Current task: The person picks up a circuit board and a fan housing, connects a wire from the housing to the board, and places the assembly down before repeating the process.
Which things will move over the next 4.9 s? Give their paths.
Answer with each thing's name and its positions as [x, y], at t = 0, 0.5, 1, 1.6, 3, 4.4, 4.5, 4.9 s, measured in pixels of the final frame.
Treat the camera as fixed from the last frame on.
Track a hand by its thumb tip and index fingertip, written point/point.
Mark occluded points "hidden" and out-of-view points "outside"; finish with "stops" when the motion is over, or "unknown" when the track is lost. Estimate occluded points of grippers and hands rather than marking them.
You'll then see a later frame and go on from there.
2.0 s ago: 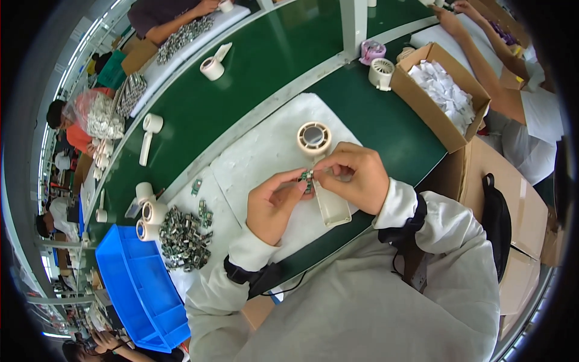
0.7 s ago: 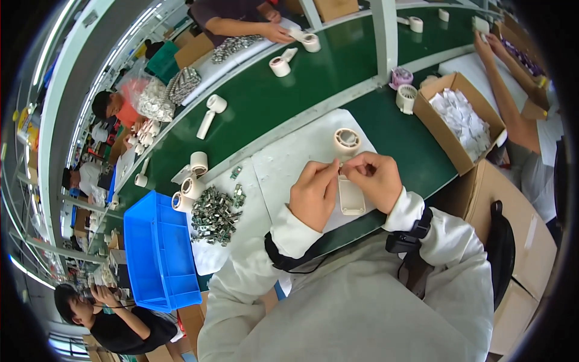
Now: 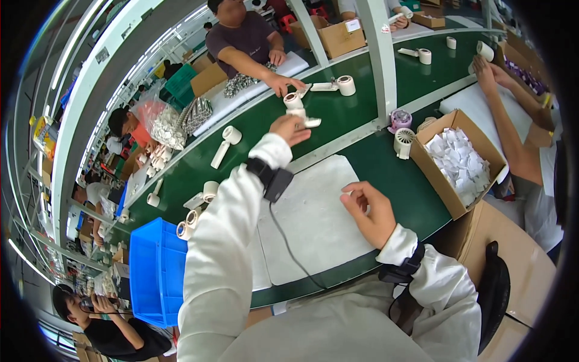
cream fan housing with handle: [299, 112] [355, 78] stops
cream fan housing with handle: [226, 145] [240, 132] [249, 134] [336, 218] [338, 231] [330, 238] [329, 233] [350, 209]
small green circuit board: hidden hidden hidden hidden hidden [295, 228] [304, 223] [329, 222]
left hand: [300, 112]/[302, 118] [236, 139]/[224, 138] [254, 135]/[252, 145] [335, 235]/[332, 241] [257, 218]/[251, 212] [302, 231]/[309, 221] [309, 227]/[315, 217] [324, 222]/[329, 210]
right hand: [347, 199]/[348, 192] [342, 220]/[343, 215] [343, 219]/[344, 215] [337, 221]/[335, 211] [333, 243]/[333, 239] [335, 237]/[335, 232] [337, 235]/[337, 229] [344, 225]/[344, 220]

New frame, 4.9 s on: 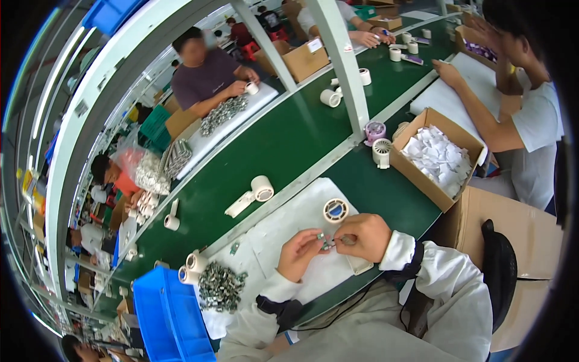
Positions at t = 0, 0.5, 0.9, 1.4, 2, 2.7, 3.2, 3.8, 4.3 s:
small green circuit board: [326, 242] [336, 248] [336, 249] [333, 242] [332, 251] [331, 249] [331, 240] [334, 245] [338, 252]
left hand: [321, 243]/[324, 231] [331, 253]/[334, 239] [329, 256]/[334, 243] [327, 250]/[332, 234] [333, 257]/[335, 246] [335, 255]/[334, 240] [325, 246]/[330, 231] [327, 251]/[333, 237] [330, 259]/[337, 249]
right hand: [341, 242]/[340, 238] [347, 245]/[347, 241] [348, 248]/[347, 244] [347, 244]/[344, 239] [345, 251]/[345, 247] [346, 253]/[345, 249] [346, 244]/[342, 240] [346, 247]/[343, 241] [347, 251]/[346, 247]

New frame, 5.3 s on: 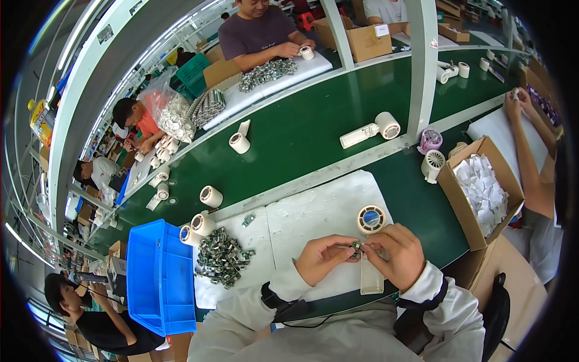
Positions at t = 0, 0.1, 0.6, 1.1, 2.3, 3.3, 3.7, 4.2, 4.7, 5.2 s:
cream fan housing with handle: [372, 241] [372, 240] [372, 244] [373, 240] [367, 222] [377, 102] stops
cream fan housing with handle: [374, 129] [374, 129] [374, 129] [374, 129] [374, 129] [355, 152] [360, 242] [372, 238] [363, 245] [356, 246]
small green circuit board: [356, 248] [356, 248] [354, 251] [347, 241] [339, 204] hidden hidden hidden hidden hidden
left hand: [349, 253]/[356, 241] [349, 253]/[356, 241] [346, 256]/[354, 244] [343, 247]/[348, 235] [339, 227]/[342, 208] [335, 162]/[326, 176] [334, 262]/[320, 265] [345, 262]/[345, 254] [318, 257]/[314, 247] [250, 223]/[251, 213]
right hand: [368, 251]/[371, 244] [368, 251]/[369, 244] [367, 257]/[368, 252] [363, 245]/[364, 238] [371, 228]/[374, 218] [369, 239]/[370, 234] [350, 261]/[341, 245] [363, 255]/[355, 243] [354, 258]/[352, 250] [348, 262]/[345, 255]

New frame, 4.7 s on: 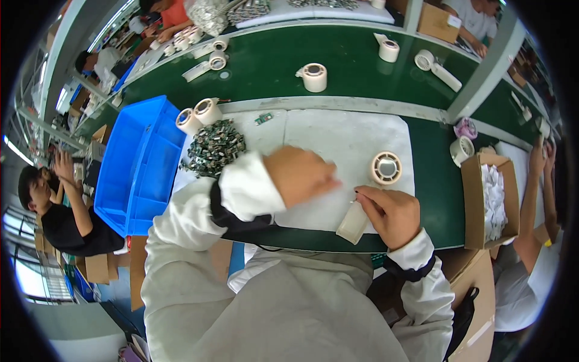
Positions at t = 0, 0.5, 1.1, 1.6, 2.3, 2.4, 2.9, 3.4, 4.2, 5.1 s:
cream fan housing with handle: [373, 190] [365, 188] [377, 192] [385, 192] [383, 191] [380, 193] [383, 188] [386, 186] stops
small green circuit board: [263, 119] [262, 122] [358, 186] [362, 189] [363, 186] [361, 187] [365, 186] [366, 188] hidden [365, 187]
left hand: [326, 184]/[323, 172] [258, 126]/[262, 116] [354, 186]/[364, 176] [355, 190]/[367, 177] [352, 191]/[367, 179] [351, 191]/[365, 180] [353, 192]/[365, 184] [357, 191]/[368, 182] unknown
right hand: [364, 198]/[365, 189] [357, 200]/[356, 192] [369, 201]/[369, 193] [374, 196]/[375, 188] [374, 197]/[374, 186] [374, 197]/[374, 188] [373, 198]/[375, 187] [370, 207]/[370, 199] [372, 202]/[369, 189] [380, 193]/[382, 186]

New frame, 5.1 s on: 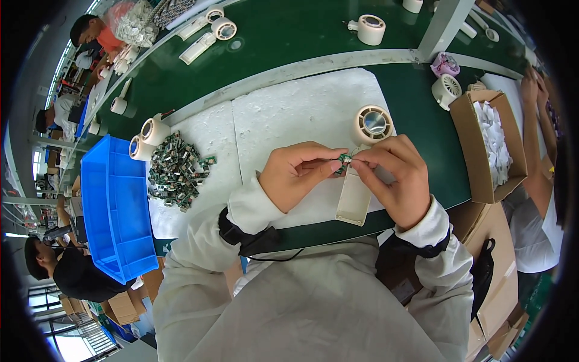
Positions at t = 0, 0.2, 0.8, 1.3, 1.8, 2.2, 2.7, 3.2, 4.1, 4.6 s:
cream fan housing with handle: [365, 156] [364, 155] [396, 149] [409, 164] [350, 6] [408, 5] stops
cream fan housing with handle: [212, 38] [212, 38] [212, 38] [212, 38] [212, 38] [212, 38] [212, 38] [212, 38] [345, 62] [359, 167]
round cream fan head: [371, 30] [371, 30] [371, 30] [371, 30] [371, 30] [386, 29] [293, 61] [234, 122] stops
small green circuit board: [344, 163] [340, 163] [351, 144] [340, 155] hidden hidden hidden hidden hidden hidden
left hand: [334, 168]/[345, 153] [329, 170]/[341, 155] [335, 160]/[353, 140] [353, 174]/[351, 115] outside [394, 35]/[395, 10] [302, 81]/[283, 46] [242, 66]/[221, 56] [324, 67]/[312, 77] [322, 204]/[319, 198]
right hand: [363, 167]/[364, 158] [359, 163]/[360, 156] [355, 156]/[356, 151] [354, 151]/[352, 142] [366, 148]/[373, 138] [355, 151]/[359, 146] [358, 159]/[361, 156] [358, 169]/[359, 165] [378, 156]/[380, 139] [345, 194]/[338, 182]

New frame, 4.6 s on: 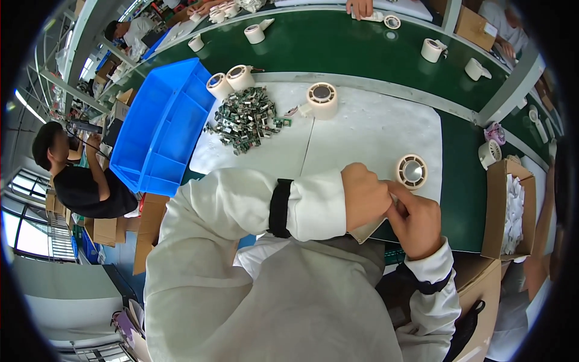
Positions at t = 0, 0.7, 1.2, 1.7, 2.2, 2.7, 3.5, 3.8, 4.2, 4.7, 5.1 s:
cream fan housing with handle: [395, 193] [393, 197] [396, 199] [408, 192] [413, 189] [421, 188] [419, 187] [415, 189] [421, 180] [421, 174] [420, 172]
small green circuit board: hidden hidden hidden hidden [375, 191] [392, 182] [393, 187] [392, 190] [395, 187] [393, 178] [393, 178]
left hand: [363, 203]/[363, 196] [361, 206]/[360, 199] [300, 165]/[302, 157] [264, 139]/[266, 130] [359, 197]/[374, 188] [383, 185]/[397, 171] [381, 190]/[401, 180] [382, 190]/[398, 185] [388, 185]/[400, 179] [391, 177]/[396, 173] [390, 175]/[396, 171]
right hand: [386, 200]/[385, 187] [379, 205]/[380, 196] [383, 209]/[384, 201] [395, 198]/[396, 189] [402, 194]/[403, 186] [405, 197]/[404, 188] [404, 197]/[406, 189] [400, 199]/[402, 190] [401, 197]/[408, 185] [410, 190]/[414, 178] [407, 194]/[408, 178]

